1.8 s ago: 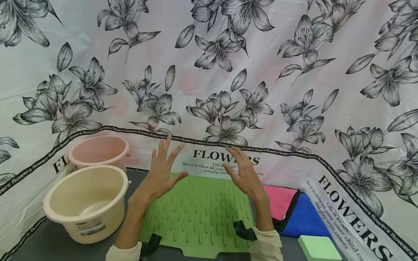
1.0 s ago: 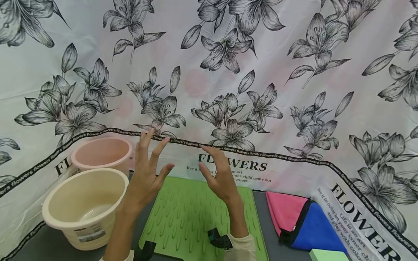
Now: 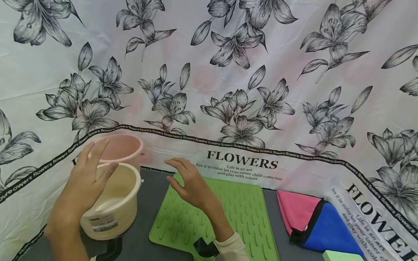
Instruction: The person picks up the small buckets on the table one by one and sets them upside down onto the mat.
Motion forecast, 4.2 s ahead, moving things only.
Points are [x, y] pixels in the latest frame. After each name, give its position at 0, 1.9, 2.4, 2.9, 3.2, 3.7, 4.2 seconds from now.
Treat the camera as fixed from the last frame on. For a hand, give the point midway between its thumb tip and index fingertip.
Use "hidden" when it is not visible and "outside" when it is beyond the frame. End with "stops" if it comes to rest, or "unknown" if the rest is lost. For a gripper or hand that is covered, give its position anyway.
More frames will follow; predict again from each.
cream plastic bucket: [111, 201] [111, 201] [118, 198] [120, 200] [127, 197] [144, 189] [175, 181]
left hand: [117, 149] [86, 182] [92, 194] [95, 197] [98, 193] [114, 183] [147, 168]
right hand: [170, 169] [155, 188] [153, 193] [152, 191] [156, 185] [173, 173] [207, 162]

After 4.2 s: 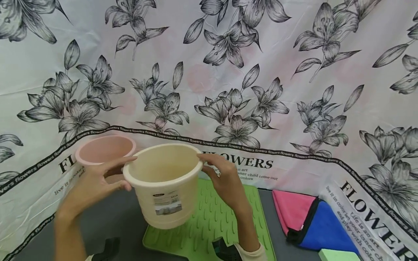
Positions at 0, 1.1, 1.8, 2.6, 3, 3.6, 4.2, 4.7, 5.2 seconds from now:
cream plastic bucket: [165, 185] [189, 178] [179, 186] [188, 181] [190, 167] [196, 141] [200, 149] [213, 145] [199, 141]
left hand: [139, 170] [161, 149] [169, 150] [177, 150] [176, 146] [172, 152] [176, 147] [177, 149] [170, 148]
right hand: [202, 163] [227, 161] [216, 185] [218, 189] [226, 176] [229, 162] [233, 154] [256, 146] [234, 150]

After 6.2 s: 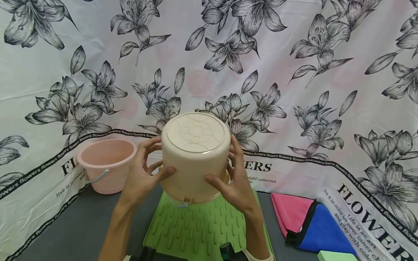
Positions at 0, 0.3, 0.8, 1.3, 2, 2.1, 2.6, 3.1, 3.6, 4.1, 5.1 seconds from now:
cream plastic bucket: [195, 157] [187, 167] [182, 175] [181, 185] [182, 196] stops
left hand: [173, 152] [170, 156] [171, 161] [173, 171] [174, 183] [174, 183] [176, 185] [176, 185] [176, 185] [173, 180] [114, 163]
right hand: [221, 155] [214, 157] [204, 167] [201, 176] [200, 187] [199, 187] [199, 188] [199, 188] [195, 185] stops

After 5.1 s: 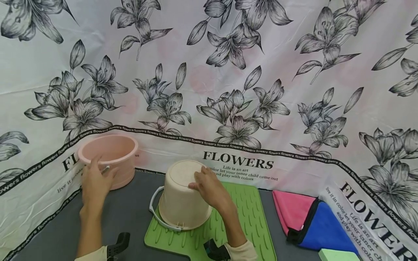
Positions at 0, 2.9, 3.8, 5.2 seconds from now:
pink plastic bucket: [110, 162] hidden [116, 196] [218, 161]
right hand: [196, 186] [194, 179] [193, 178] [249, 164]

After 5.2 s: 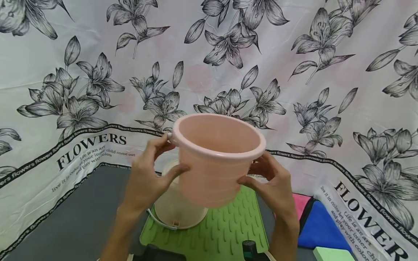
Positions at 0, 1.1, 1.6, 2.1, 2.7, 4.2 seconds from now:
pink plastic bucket: [215, 159] [251, 158] [246, 158] [251, 151] [252, 156] [243, 191]
left hand: [183, 150] [217, 156] [222, 157] [225, 163] [228, 167] [230, 173]
right hand: [246, 163] [280, 169] [277, 179] [281, 175] [294, 160] [263, 174]

